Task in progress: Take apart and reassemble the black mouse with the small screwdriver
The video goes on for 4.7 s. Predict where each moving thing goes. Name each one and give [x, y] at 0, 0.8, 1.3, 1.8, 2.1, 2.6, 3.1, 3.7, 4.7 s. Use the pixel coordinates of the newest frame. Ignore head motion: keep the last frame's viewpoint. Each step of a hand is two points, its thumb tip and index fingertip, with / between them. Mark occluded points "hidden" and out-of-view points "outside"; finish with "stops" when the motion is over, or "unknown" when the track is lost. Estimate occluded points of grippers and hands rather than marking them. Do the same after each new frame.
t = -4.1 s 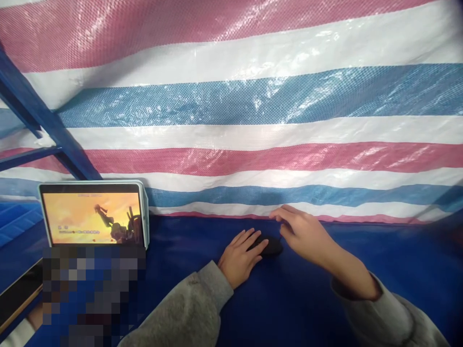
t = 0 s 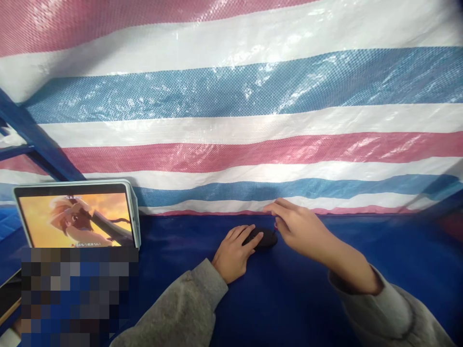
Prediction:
small screwdriver with clear and red handle: [277, 224] [278, 222] [277, 216] [277, 215] [279, 215] [279, 220] [276, 221] [277, 215] [278, 235]
right hand: [280, 216]/[267, 214] [281, 214]/[270, 214] [277, 213]/[269, 210] [277, 215]/[264, 206] [278, 213]/[266, 206] [281, 211]/[271, 211] [275, 217]/[265, 216] [276, 214]/[265, 206] [280, 230]/[264, 223]

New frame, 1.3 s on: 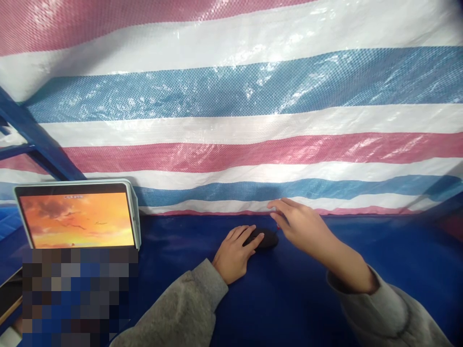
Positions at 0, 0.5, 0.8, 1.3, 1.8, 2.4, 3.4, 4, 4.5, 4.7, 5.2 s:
small screwdriver with clear and red handle: [278, 216] [277, 216] [280, 216] [279, 220] [277, 221] [278, 215] [279, 235] [257, 275] stops
left hand: [251, 249]/[266, 235] [251, 249]/[265, 236] [250, 250]/[265, 236] [251, 250]/[265, 236] [251, 250]/[266, 237] [251, 249]/[266, 236] [248, 252]/[261, 232] [247, 238]/[250, 227] [245, 235]/[250, 227] [243, 239]/[248, 232] [243, 239]/[249, 233]
right hand: [278, 213]/[269, 210] [277, 215]/[264, 206] [278, 213]/[266, 206] [282, 211]/[271, 211] [275, 217]/[266, 216] [276, 215]/[266, 206] [280, 231]/[265, 223] [273, 275]/[261, 273] [262, 243]/[257, 229] stops

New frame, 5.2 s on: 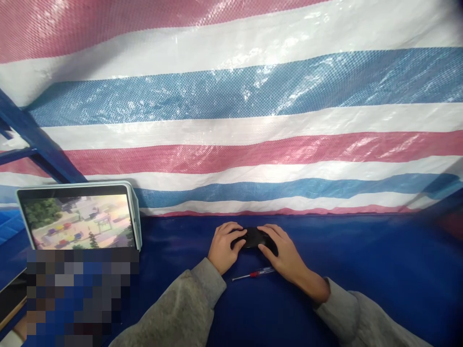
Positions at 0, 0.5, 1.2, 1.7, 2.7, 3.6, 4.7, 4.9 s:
black mouse top shell: [255, 237] [256, 241] [257, 239] [258, 240] [253, 227] [255, 224] [252, 222] [252, 222]
green and brown circuit board: hidden hidden hidden hidden [253, 243] [253, 243] [255, 232] [255, 232]
left hand: [243, 239]/[249, 233] [251, 254]/[250, 227] [253, 255]/[251, 224] [252, 257]/[251, 226] [238, 232]/[240, 216] [247, 243]/[250, 235] [247, 237]/[251, 224] [247, 237]/[251, 224]
right hand: [262, 244]/[259, 229] [260, 249]/[258, 233] [263, 246]/[261, 232] [263, 246]/[261, 232] [268, 233]/[263, 218] [268, 237]/[263, 222] stops

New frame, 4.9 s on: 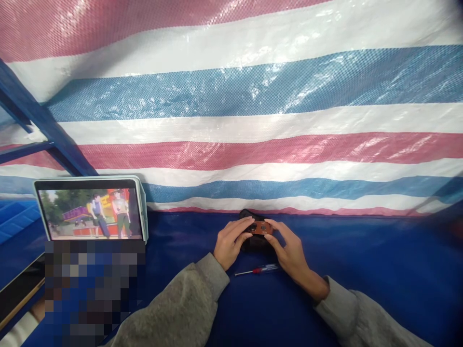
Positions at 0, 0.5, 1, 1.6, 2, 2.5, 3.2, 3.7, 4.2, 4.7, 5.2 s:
black mouse top shell: [255, 216] [255, 216] [255, 216] [255, 216] [255, 216] [255, 216] [255, 216] [255, 216] [255, 216] [258, 223] [258, 226]
green and brown circuit board: [259, 228] [261, 228] [259, 228] [258, 228] [258, 228] [260, 229] [259, 231] [256, 242] stops
left hand: [250, 233]/[254, 221] [254, 235]/[253, 218] [253, 233]/[254, 221] [252, 233]/[253, 220] [252, 234]/[252, 220] [255, 237]/[255, 222] [253, 237]/[255, 226] [251, 244]/[252, 237] stops
right hand: [268, 234]/[266, 222] [272, 230]/[268, 236] [269, 233]/[267, 221] [265, 236]/[263, 222] [265, 236]/[264, 222] [267, 234]/[264, 225] [269, 234]/[269, 244] [276, 230]/[269, 235] [275, 231]/[268, 235] [269, 232]/[266, 228] [271, 227]/[269, 228]

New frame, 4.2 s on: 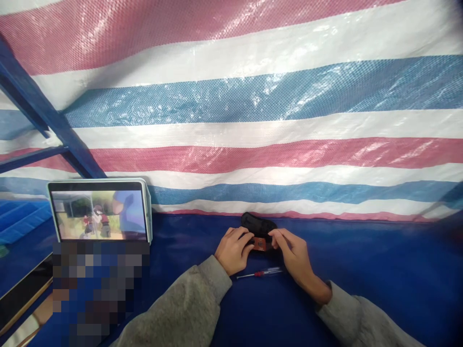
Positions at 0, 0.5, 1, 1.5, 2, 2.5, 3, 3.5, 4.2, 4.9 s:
black mouse top shell: [258, 225] [260, 225] [259, 228] [260, 226] [261, 232] [260, 239] [260, 241] [260, 242] [259, 243] [260, 236]
left hand: [251, 245]/[255, 237] [253, 246]/[255, 240] [253, 246]/[255, 238] [253, 239]/[251, 218] [259, 247]/[255, 221] [262, 253]/[257, 222] [255, 258]/[254, 219] [255, 257]/[254, 219] [255, 257]/[255, 221] [256, 247]/[251, 219]
right hand: [277, 234]/[270, 238] [271, 236]/[268, 231] [273, 230]/[271, 231] [278, 220]/[276, 223] [279, 219]/[275, 228] [269, 250]/[259, 225] [268, 253]/[257, 231] [266, 253]/[257, 231] [267, 252]/[256, 233] [275, 246]/[261, 225]

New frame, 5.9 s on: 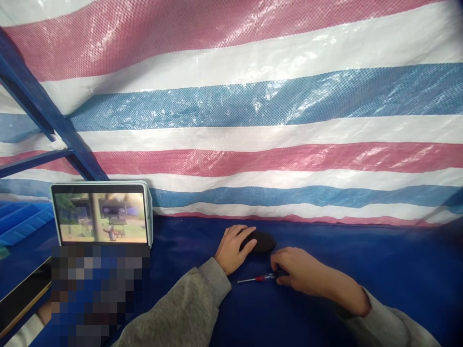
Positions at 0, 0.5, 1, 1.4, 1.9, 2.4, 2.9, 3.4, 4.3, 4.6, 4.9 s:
small screwdriver with clear and red handle: [260, 279] [260, 228] [264, 227] [265, 227] [267, 225] [263, 226] [264, 220] [283, 214] [276, 221] stops
left hand: [255, 241]/[257, 229] [247, 235]/[254, 232] [250, 235]/[252, 235] [250, 235]/[251, 238] [247, 234]/[248, 237] [243, 233]/[245, 237] [241, 229]/[241, 221] [260, 253]/[263, 237] [261, 254]/[264, 236] stops
right hand: [281, 282]/[277, 275] [268, 225]/[268, 226] [272, 223]/[272, 225] [274, 223]/[274, 226] [277, 221]/[277, 223] [273, 221]/[275, 227] [274, 217]/[273, 217] [281, 208]/[285, 211] [274, 215]/[279, 220] stops

